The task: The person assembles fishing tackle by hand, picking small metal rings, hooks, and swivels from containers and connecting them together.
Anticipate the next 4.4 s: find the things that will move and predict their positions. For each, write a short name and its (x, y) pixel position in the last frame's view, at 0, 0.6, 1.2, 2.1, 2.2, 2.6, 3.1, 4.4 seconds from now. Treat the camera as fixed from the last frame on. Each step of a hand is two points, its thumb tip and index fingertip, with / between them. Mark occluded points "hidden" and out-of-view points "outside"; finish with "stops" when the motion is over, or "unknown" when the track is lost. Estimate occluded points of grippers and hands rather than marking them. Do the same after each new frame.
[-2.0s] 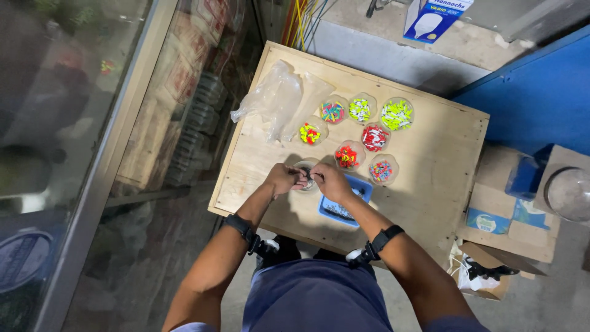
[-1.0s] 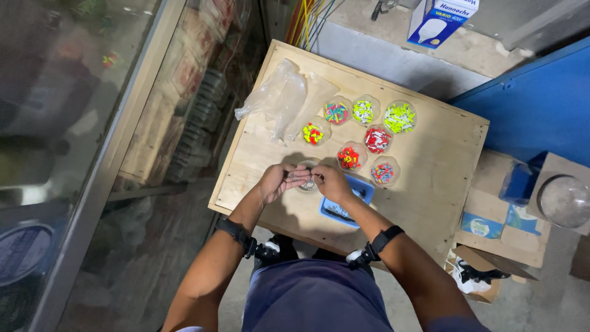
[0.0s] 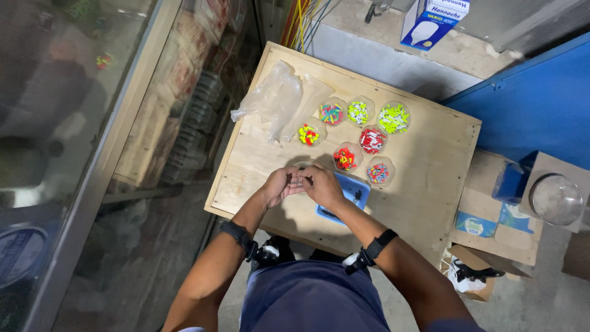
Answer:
thin dark metal tackle piece: (307, 179) (312, 178) (319, 176) (353, 194) (357, 197) hidden hidden hidden
left hand: (296, 166)/(309, 172) (301, 177)/(305, 174) (300, 176)/(303, 174) (334, 192)/(338, 196) (340, 197)/(343, 201) (341, 216)/(343, 213) (350, 217)/(350, 216) (328, 218)/(330, 210)
right hand: (304, 179)/(302, 174) (306, 179)/(306, 173) (312, 177)/(312, 170) (349, 193)/(347, 191) (355, 197)/(352, 194) (364, 201)/(360, 196) (367, 197)/(364, 195) (349, 217)/(343, 215)

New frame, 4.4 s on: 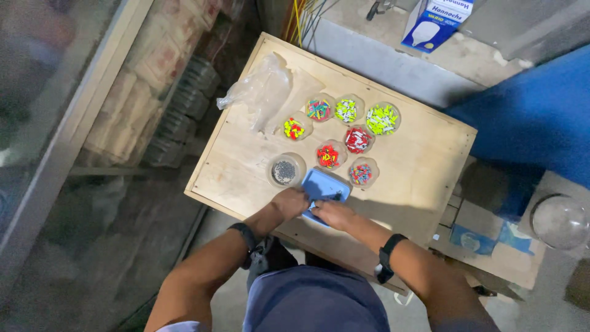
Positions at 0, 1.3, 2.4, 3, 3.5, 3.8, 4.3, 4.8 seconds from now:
left hand: (298, 215)/(301, 207) (264, 179)/(257, 168) (266, 173)/(263, 164) (259, 187)/(267, 171) (259, 189)/(264, 177) (256, 191)/(262, 168) (260, 183)/(258, 168) (276, 183)/(274, 183)
right hand: (319, 215)/(315, 213) (287, 170)/(284, 170) (290, 168)/(287, 168) (290, 168)/(286, 167) (286, 168)/(284, 166) (284, 168)/(285, 168) (293, 171)/(284, 166) (292, 174)/(278, 165)

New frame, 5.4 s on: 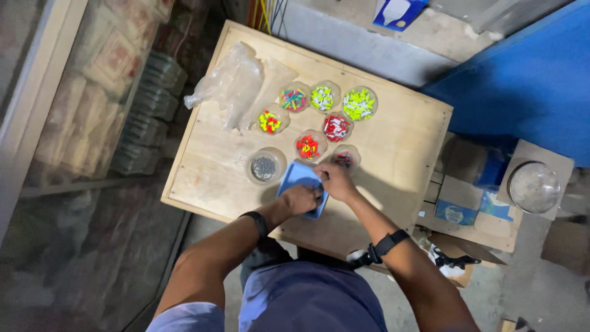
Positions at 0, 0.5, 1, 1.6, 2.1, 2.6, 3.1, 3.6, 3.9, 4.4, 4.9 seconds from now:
thin dark metal tackle piece: (325, 175) (327, 172) (321, 173) (275, 164) (266, 163) (267, 163) (270, 160) (271, 159) (273, 161) (281, 156) (293, 159)
left hand: (310, 205)/(316, 201) (309, 205)/(310, 203) (305, 191)/(308, 191) (262, 160)/(266, 159) (253, 161)/(257, 160) (253, 163)/(258, 160) (253, 162)/(258, 160) (257, 162)/(261, 160) (259, 164)/(262, 163) (256, 169)/(257, 163) (256, 167)/(255, 163)
right hand: (321, 172)/(315, 170) (323, 171)/(317, 170) (317, 170)/(312, 167) (264, 168)/(267, 159) (259, 164)/(259, 162) (257, 167)/(259, 160) (262, 164)/(262, 156) (259, 163)/(261, 154) (262, 164)/(263, 156) (275, 157)/(272, 154) (286, 159)/(283, 155)

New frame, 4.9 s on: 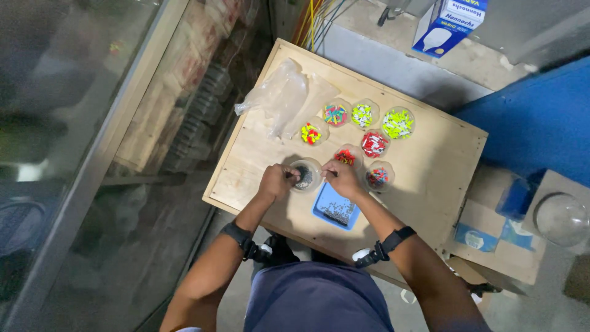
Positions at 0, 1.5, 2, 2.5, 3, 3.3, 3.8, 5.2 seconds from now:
thin dark metal tackle piece: (332, 173) hidden hidden hidden (335, 189) (321, 170) stops
bunch of small dark metal swivels: (289, 175) hidden hidden hidden (299, 183) (289, 181) (292, 179) (299, 179)
left hand: (298, 179)/(297, 174) (323, 204)/(310, 203) (314, 211)/(311, 207) (319, 208)/(309, 207) (309, 181)/(307, 185) (296, 178)/(292, 180) (299, 177)/(296, 177) (308, 181)/(309, 177)
right hand: (325, 173)/(323, 169) (343, 227)/(327, 216) (342, 223)/(330, 219) (344, 214)/(345, 214) (326, 190)/(325, 190) (314, 172)/(311, 170) stops

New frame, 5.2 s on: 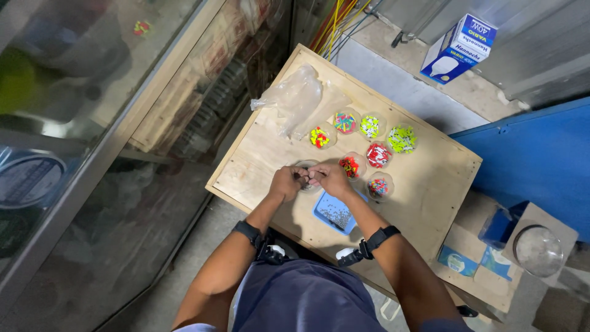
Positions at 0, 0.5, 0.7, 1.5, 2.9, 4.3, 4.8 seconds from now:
left hand: (305, 179)/(307, 175) (306, 176)/(304, 172) (306, 176)/(305, 173) (303, 172)/(301, 173) (304, 182)/(302, 173) (289, 156)/(301, 165) (297, 164)/(300, 170)

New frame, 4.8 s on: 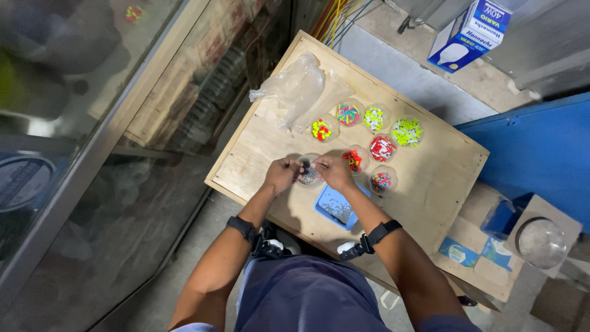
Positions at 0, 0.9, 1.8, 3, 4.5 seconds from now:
bunch of small dark metal swivels: (297, 168) hidden hidden hidden (336, 203)
left hand: (299, 160)/(302, 167) (340, 209)/(352, 200) (333, 218)/(331, 218) (339, 236)/(346, 216) (337, 208)/(344, 210)
right hand: (313, 165)/(313, 165) (363, 199)/(359, 196) (361, 197)/(356, 193) (361, 198)/(372, 189) (367, 199)/(374, 192)

